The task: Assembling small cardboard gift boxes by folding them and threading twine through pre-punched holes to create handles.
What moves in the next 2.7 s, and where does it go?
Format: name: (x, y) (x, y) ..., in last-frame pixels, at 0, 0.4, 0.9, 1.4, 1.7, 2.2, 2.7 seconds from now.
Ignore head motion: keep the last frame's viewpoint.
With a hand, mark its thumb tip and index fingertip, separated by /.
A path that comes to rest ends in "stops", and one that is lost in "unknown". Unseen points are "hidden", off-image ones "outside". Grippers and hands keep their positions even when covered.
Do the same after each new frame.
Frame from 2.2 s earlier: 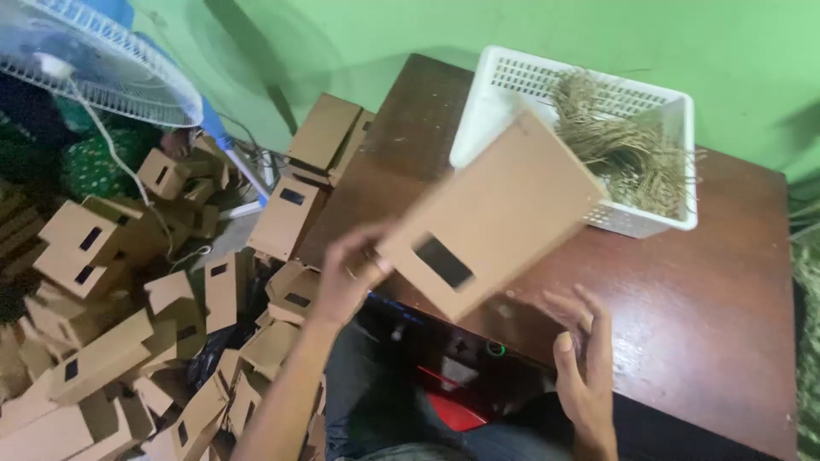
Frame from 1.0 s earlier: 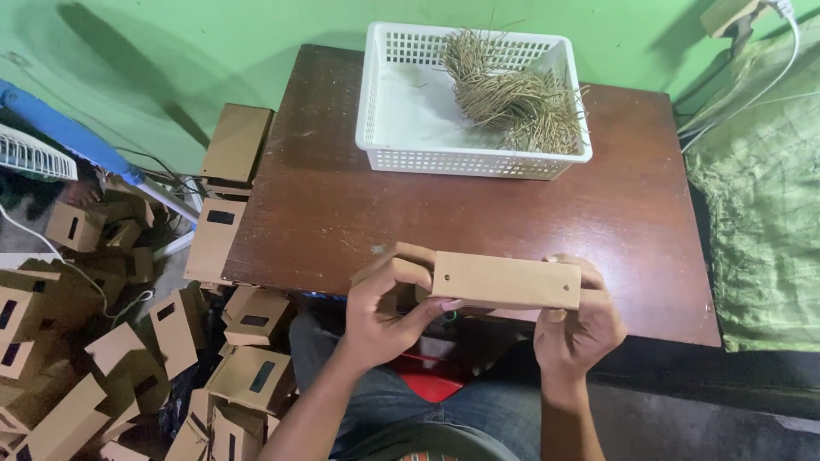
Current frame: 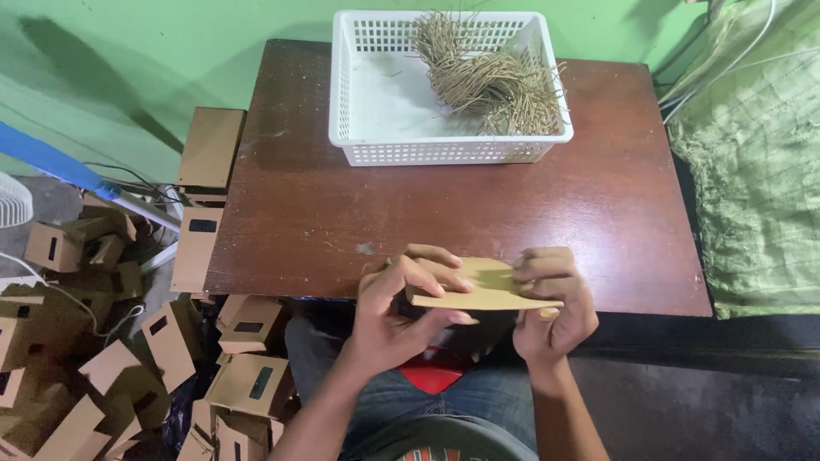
brown cardboard gift box: (484, 287) (477, 280) (449, 264) (472, 303) (472, 302) (469, 302) (466, 304)
bundle of twine pieces: (489, 82) (489, 82) (489, 82) (492, 79) (484, 79) (468, 64) (396, 103)
left hand: (472, 313)/(440, 298) (484, 299)/(472, 298) (446, 284)/(435, 274) (426, 338)/(466, 343) (430, 338)/(469, 342) (451, 334)/(467, 342) (469, 342)/(467, 342)
right hand: (548, 319)/(520, 295) (551, 293)/(498, 283) (482, 177)/(463, 213) (449, 90)/(436, 76) (445, 76)/(449, 74) outside outside

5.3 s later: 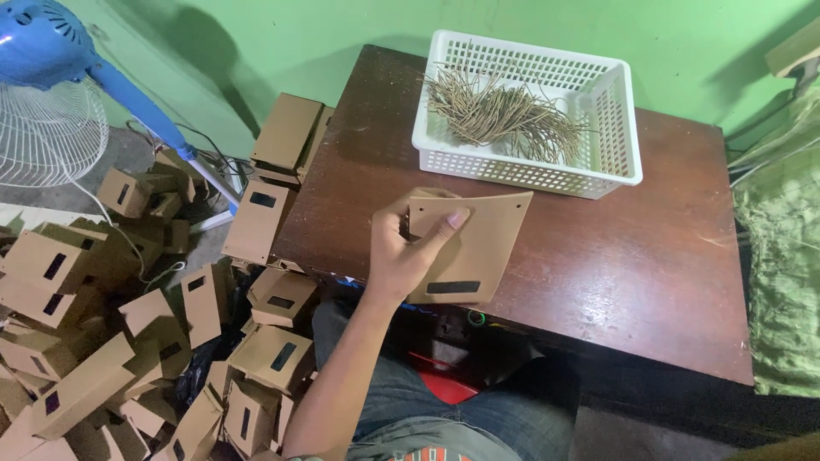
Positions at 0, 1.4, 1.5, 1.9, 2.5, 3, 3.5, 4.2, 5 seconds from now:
brown cardboard gift box: (466, 247) (552, 253) stops
single twine strand: hidden (526, 261) (526, 260) (523, 262) (530, 263) (532, 271) (522, 277) (519, 275) (504, 269)
left hand: (467, 216)/(460, 206) (530, 250)/(524, 221) (531, 252)/(525, 222) (533, 253)/(525, 223) (490, 246)/(507, 216) (503, 241)/(490, 216) (511, 261)/(507, 250) (513, 261)/(511, 258) (513, 276)/(514, 270)
right hand: (799, 293)/(776, 282) (538, 256)/(533, 266) (537, 259)/(536, 268) (539, 257)/(529, 266) (534, 260)/(538, 273) (533, 261)/(536, 282) (529, 260)/(529, 285) (529, 267)/(521, 290) (513, 273)/(530, 257)

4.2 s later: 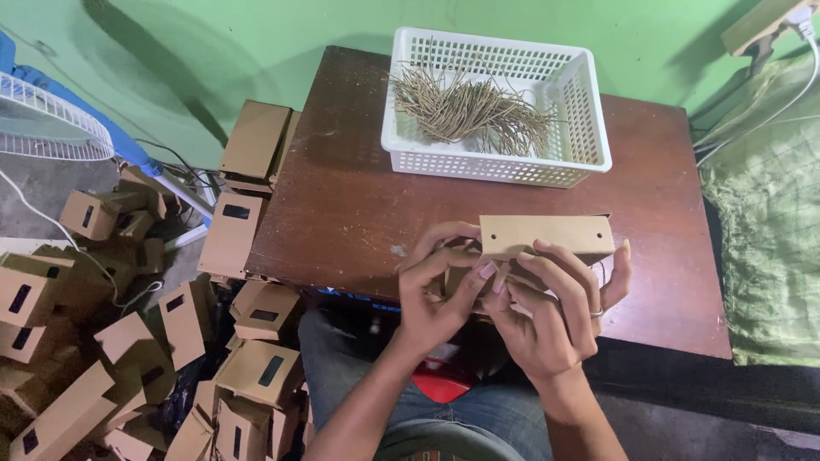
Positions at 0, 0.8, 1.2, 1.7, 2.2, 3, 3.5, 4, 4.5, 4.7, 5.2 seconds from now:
brown cardboard gift box: (536, 251) (532, 255) (531, 256) (538, 254) (549, 253) (539, 252) (531, 246) (513, 242) (513, 259) stops
single twine strand: (497, 279) (482, 273) (477, 264) (442, 249) (487, 301) (469, 269) (467, 265) (489, 257) (490, 281) (494, 285) (504, 278)
left hand: (491, 264)/(488, 262) (492, 280)/(492, 274) (474, 272)/(482, 269) (411, 228)/(424, 244) (470, 261)/(495, 247) (497, 263)/(486, 242) (503, 261)/(491, 246) (493, 259)/(478, 245) (484, 272)/(472, 243) (485, 271)/(473, 237) (500, 263)/(484, 246)
right hand: (506, 271)/(500, 294) (491, 278)/(506, 260) (484, 283)/(503, 260) (505, 282)/(512, 245) (511, 280)/(514, 249) (546, 297)/(572, 261) (502, 282)/(512, 282) (591, 264)/(625, 223) (531, 263)/(553, 246) (533, 272)/(555, 253) (543, 262)/(552, 260)

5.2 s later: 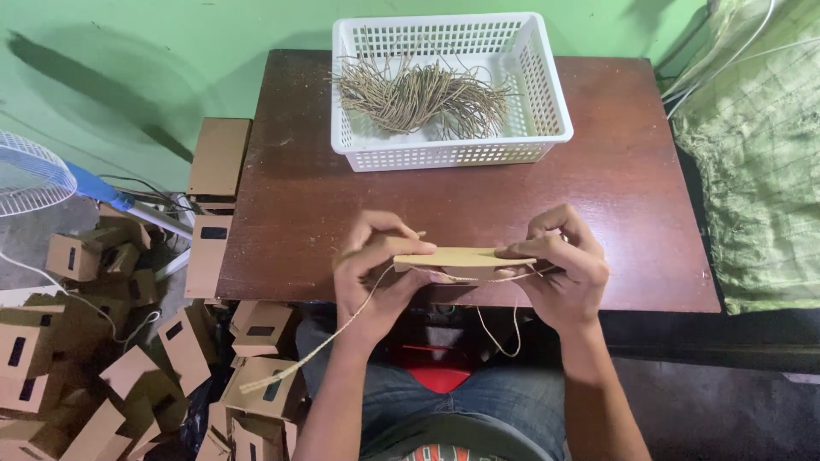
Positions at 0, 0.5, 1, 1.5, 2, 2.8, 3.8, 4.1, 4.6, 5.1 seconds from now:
brown cardboard gift box: (463, 264) (462, 257) (415, 226) (433, 232) (458, 246) (461, 254) (470, 309) (460, 314) (460, 302) (468, 305)
single twine strand: (455, 279) (465, 261) (473, 232) (459, 230) (467, 257) (476, 257) (554, 332) (602, 319) (493, 355) (503, 350)
left hand: (445, 265)/(428, 250) (453, 260)/(444, 256) (366, 201)/(367, 198) (402, 206)/(399, 202) (443, 223)/(438, 219) (450, 240)/(444, 237) (465, 369)/(462, 359) (451, 380)/(455, 370) (488, 405)/(457, 352) (497, 402)/(458, 358)
right hand: (493, 256)/(504, 251) (494, 249)/(508, 238) (756, 322)/(718, 342) (741, 280)/(776, 241) (530, 247)/(528, 258) (532, 234)/(525, 239) (633, 280)/(618, 276) outside/(800, 268) (492, 368)/(497, 356) (508, 351)/(505, 345)

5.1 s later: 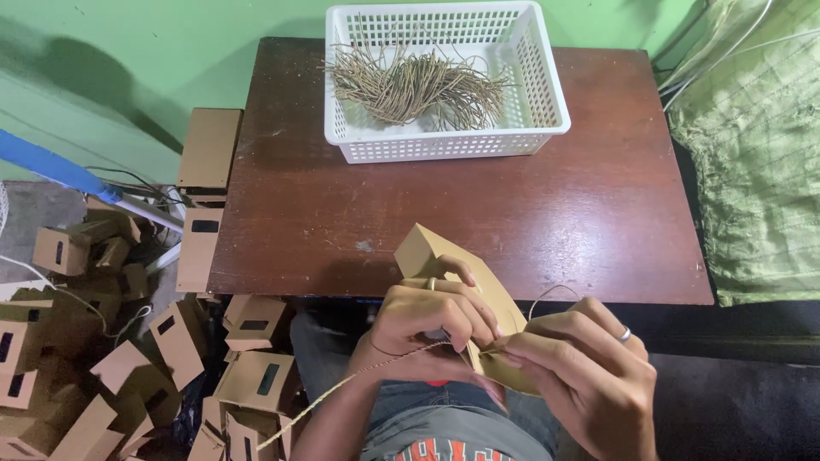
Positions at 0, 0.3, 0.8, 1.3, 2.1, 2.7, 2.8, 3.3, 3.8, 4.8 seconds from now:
single twine strand: (502, 343) (500, 355) (513, 356) (532, 356) (520, 358) (517, 368) (515, 369) (512, 369) (507, 385) (410, 337)
left hand: (497, 396)/(457, 351) (499, 394)/(459, 350) (517, 409)/(475, 357) (520, 401)/(496, 345) (495, 362)/(489, 357) (484, 360)/(479, 359) (482, 360)/(476, 362) (488, 369)/(478, 366) (494, 374)/(481, 361) (473, 348)/(457, 335)
right hand: (507, 344)/(504, 337) (504, 351)/(510, 349) (527, 357)/(523, 359) (538, 351)/(540, 357) (530, 356)/(524, 368) (533, 359)/(532, 376) (520, 353)/(521, 371) (516, 360)/(519, 372) (510, 381)/(511, 365) (482, 370)/(495, 351)

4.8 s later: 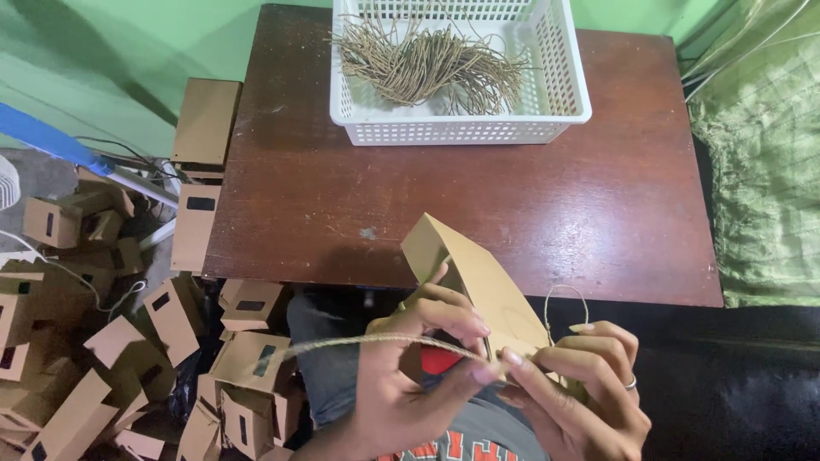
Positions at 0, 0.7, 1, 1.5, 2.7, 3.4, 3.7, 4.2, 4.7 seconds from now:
brown cardboard gift box: (484, 297) (489, 293) (483, 292) (490, 288) (473, 257) (449, 252) (434, 258) stops
single twine strand: (423, 342) (443, 330) (466, 371) (416, 337) (419, 296) (383, 265) (386, 310) (380, 278) (378, 275)
left hand: (497, 364)/(478, 347) (490, 344)/(484, 325) (492, 355)/(483, 345) (477, 318)/(479, 305) (324, 390)/(349, 404) (301, 329)/(335, 350) (294, 329)/(307, 348) (354, 316)/(326, 314) (351, 313)/(334, 328)
right hand: (495, 377)/(511, 358) (510, 366)/(517, 352) (507, 362)/(512, 347) (506, 328)/(499, 320) (538, 232)/(536, 232) (492, 232)/(491, 214) (460, 241)/(460, 220) (448, 253)/(446, 225) (448, 254)/(449, 224)

